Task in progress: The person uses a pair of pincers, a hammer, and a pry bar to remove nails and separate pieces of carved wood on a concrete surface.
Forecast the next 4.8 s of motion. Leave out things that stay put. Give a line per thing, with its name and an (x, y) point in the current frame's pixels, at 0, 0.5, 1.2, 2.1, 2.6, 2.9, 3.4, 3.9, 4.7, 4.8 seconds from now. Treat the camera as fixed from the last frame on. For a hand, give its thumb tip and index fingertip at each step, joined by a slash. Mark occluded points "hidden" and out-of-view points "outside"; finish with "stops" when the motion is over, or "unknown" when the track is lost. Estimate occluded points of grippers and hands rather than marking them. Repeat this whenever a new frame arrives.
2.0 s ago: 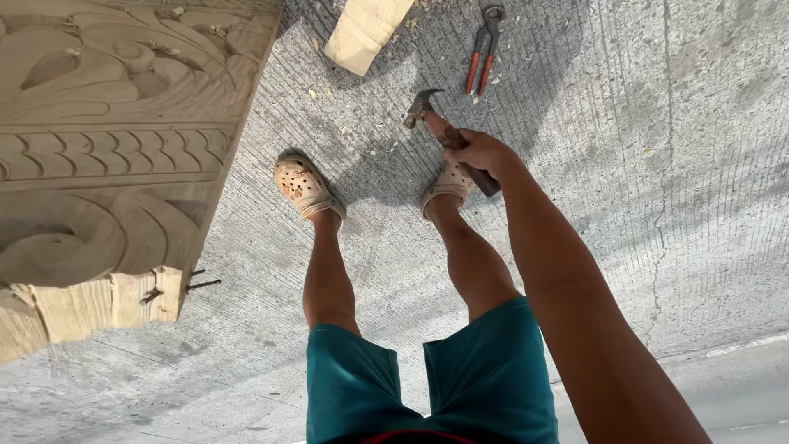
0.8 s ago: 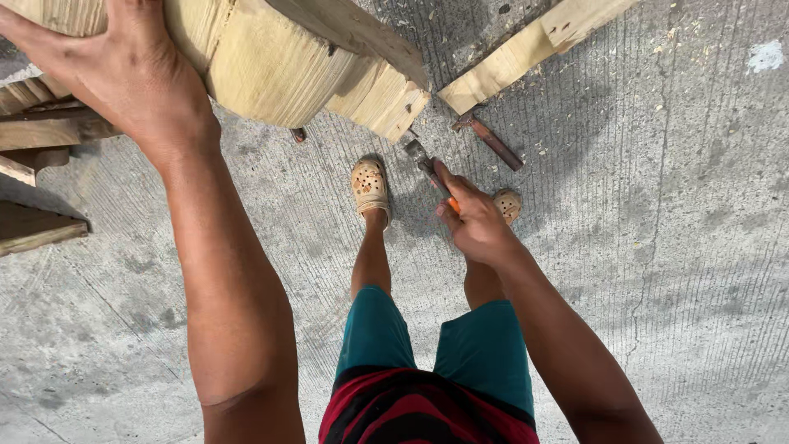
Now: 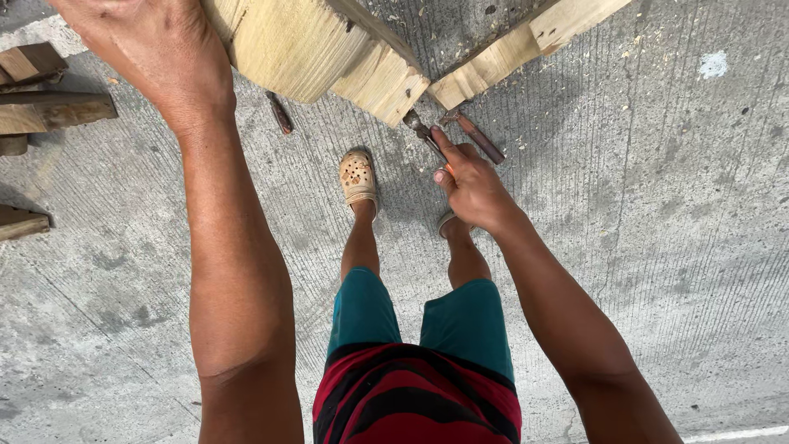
pincers with orange handles: (430, 142) (414, 143) (369, 119) (376, 108) (388, 116) (377, 140) (378, 116) (384, 126) (408, 132) (416, 133)
carved wooden bracket with nails: (296, 39) (266, 45) (188, 53) (222, 70) (227, 90) (217, 109) (212, 88) (215, 96) (259, 87) (258, 88)
left hand: outside outside outside (32, 25)/outside (52, 64)/outside (22, 76)/outside (39, 65)/outside (39, 64)/outside (122, 53)/(7, 88) (123, 49)/(15, 97)
right hand: (436, 172)/(436, 126) (427, 174)/(423, 124) (388, 135)/(381, 113) (378, 131)/(375, 110) (407, 135)/(401, 108) (395, 143)/(387, 128) (401, 144)/(383, 111) (406, 129)/(395, 114) (421, 149)/(410, 115) (433, 146)/(421, 121)

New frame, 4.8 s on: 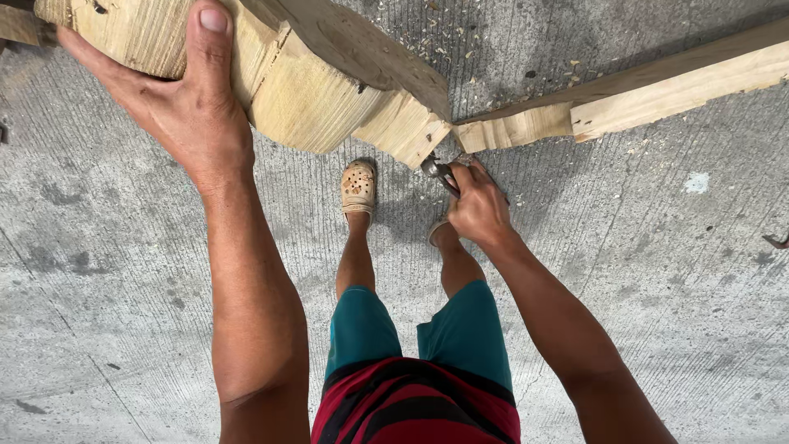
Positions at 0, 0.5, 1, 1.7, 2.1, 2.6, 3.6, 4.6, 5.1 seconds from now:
pincers with orange handles: (446, 178) (442, 174) (433, 170) (441, 176) (348, 154) (357, 160) (367, 174) (264, 358) (250, 336)
carved wooden bracket with nails: (293, 74) (275, 73) (253, 89) (240, 186) (261, 188) (278, 193) (291, 194) (247, 224) (264, 224)
left hand: (216, 38)/(72, 43) (191, 50)/(48, 57) (164, 78)/(34, 91) (130, 225)/(106, 228) (167, 247)/(162, 249) (219, 256)/(217, 253) (221, 262)/(221, 274) (247, 311)/(261, 316) (181, 287)/(182, 297)
right hand: (461, 197)/(456, 170) (449, 182)/(451, 165) (436, 175)/(438, 162) (415, 187)/(428, 189) (332, 170)/(347, 168) (336, 162)/(352, 171) (346, 162)/(360, 184) (260, 398)/(257, 358) (237, 346)/(254, 331)

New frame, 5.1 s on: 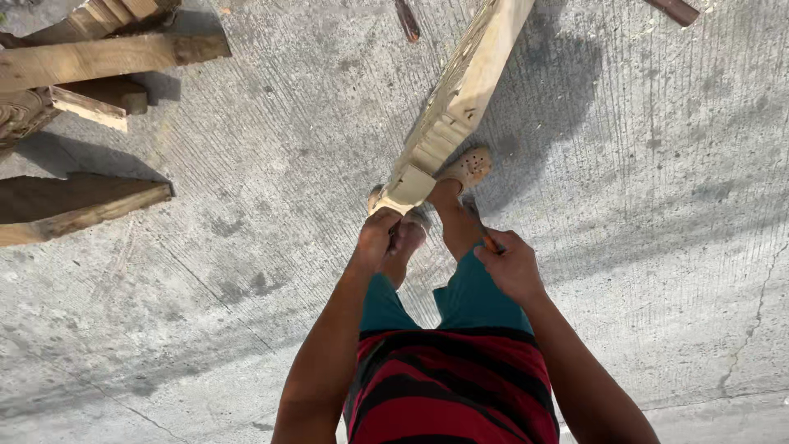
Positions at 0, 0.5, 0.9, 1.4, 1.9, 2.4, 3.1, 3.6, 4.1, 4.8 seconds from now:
pincers with orange handles: (486, 237) (461, 151) (446, 141) (453, 142) (448, 140) (440, 136) (446, 149) (419, 145) (391, 135) (397, 135)
carved wooden bracket with nails: (456, 105) (454, 103) (455, 94) (458, 87) (460, 95) (462, 85) (484, 84) (440, 101) (419, 80) hidden
left hand: (395, 211)/(401, 221) (385, 190)/(380, 187) (407, 191)/(394, 180) (405, 185)/(396, 170) (403, 179)/(394, 164) (396, 176)/(392, 161) (431, 70)/(420, 64) (506, 38)/(500, 2) (508, 21)/outside unknown
right hand: (479, 249)/(485, 232) (452, 171)/(463, 164) (435, 159)/(438, 163) (448, 159)/(451, 151) (437, 158)/(442, 151) (437, 149)/(437, 145) (424, 163)/(423, 156) (404, 161)/(414, 153) (387, 149)/(399, 142) (379, 154)/(384, 152)

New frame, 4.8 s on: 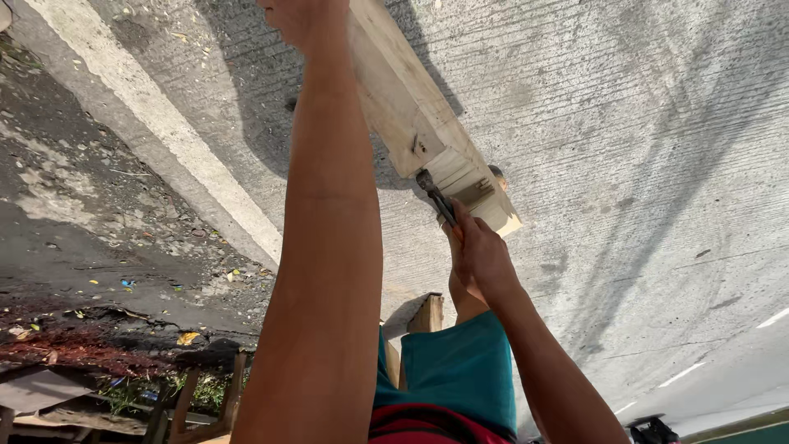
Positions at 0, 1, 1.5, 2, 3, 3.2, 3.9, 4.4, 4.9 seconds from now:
pincers with orange handles: (439, 201) (431, 206) (427, 206) (427, 217) (421, 213) (418, 219) (427, 219) (419, 223) (409, 232)
carved wooden bracket with nails: hidden (396, 85) (385, 87) (378, 73) (375, 72) (368, 70) (380, 81) (388, 88) (383, 95)
right hand: (451, 241)/(453, 223) (444, 236)/(445, 220) (420, 241)/(441, 196) (437, 244)/(444, 200) (428, 266)/(442, 216) (431, 257)/(451, 221) (426, 258)/(435, 217) (429, 248)/(441, 239) (427, 261)/(435, 235)

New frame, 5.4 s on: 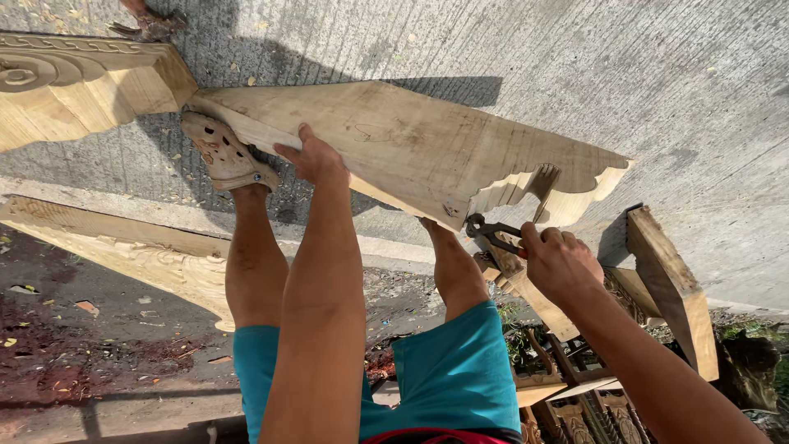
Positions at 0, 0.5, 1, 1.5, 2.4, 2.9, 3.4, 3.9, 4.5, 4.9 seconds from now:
pincers with orange handles: (498, 236) (498, 230) (496, 240) (498, 213) (498, 243) (497, 242) (493, 249) (495, 242) (495, 243) (497, 249)
carved wooden bracket with nails: (407, 146) (409, 137) (402, 150) (406, 115) (410, 154) (410, 146) (404, 155) (407, 143) (400, 150) (410, 157)
left hand: (299, 125)/(272, 145) (297, 122)/(271, 142) (297, 128)/(271, 147) (305, 151)/(278, 171) (298, 130)/(270, 149) (303, 126)/(274, 145) (300, 129)/(270, 146) (301, 125)/(272, 145) (294, 125)/(266, 145) (299, 129)/(270, 149)
right hand: (525, 244)/(526, 228) (522, 260)/(517, 224) (518, 249)/(530, 251) (517, 265)/(513, 231) (522, 254)/(531, 242) (516, 256)/(533, 254) (516, 267)/(518, 258) (529, 265)/(536, 252) (527, 246)/(532, 240) (520, 261)/(537, 246)

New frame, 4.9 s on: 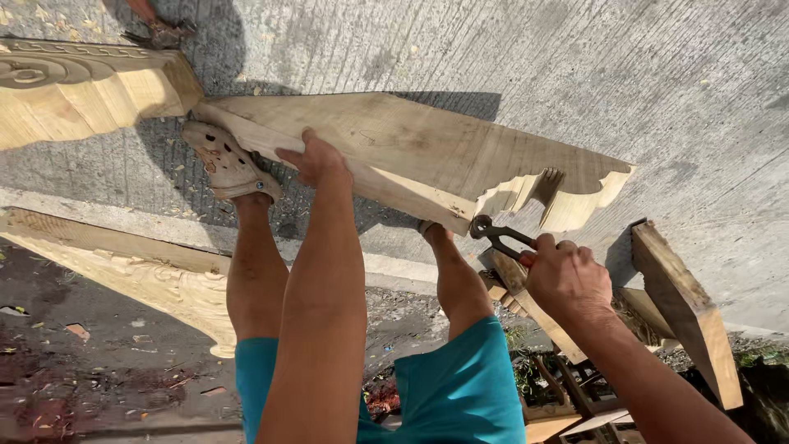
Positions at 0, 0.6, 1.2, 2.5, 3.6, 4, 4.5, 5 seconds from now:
right hand: (530, 251)/(547, 236) (531, 257)/(542, 236) (528, 251)/(532, 245) (522, 276)/(519, 239) (524, 263)/(521, 233) (531, 250)/(543, 241) (528, 259)/(530, 241) (529, 247)/(543, 243)

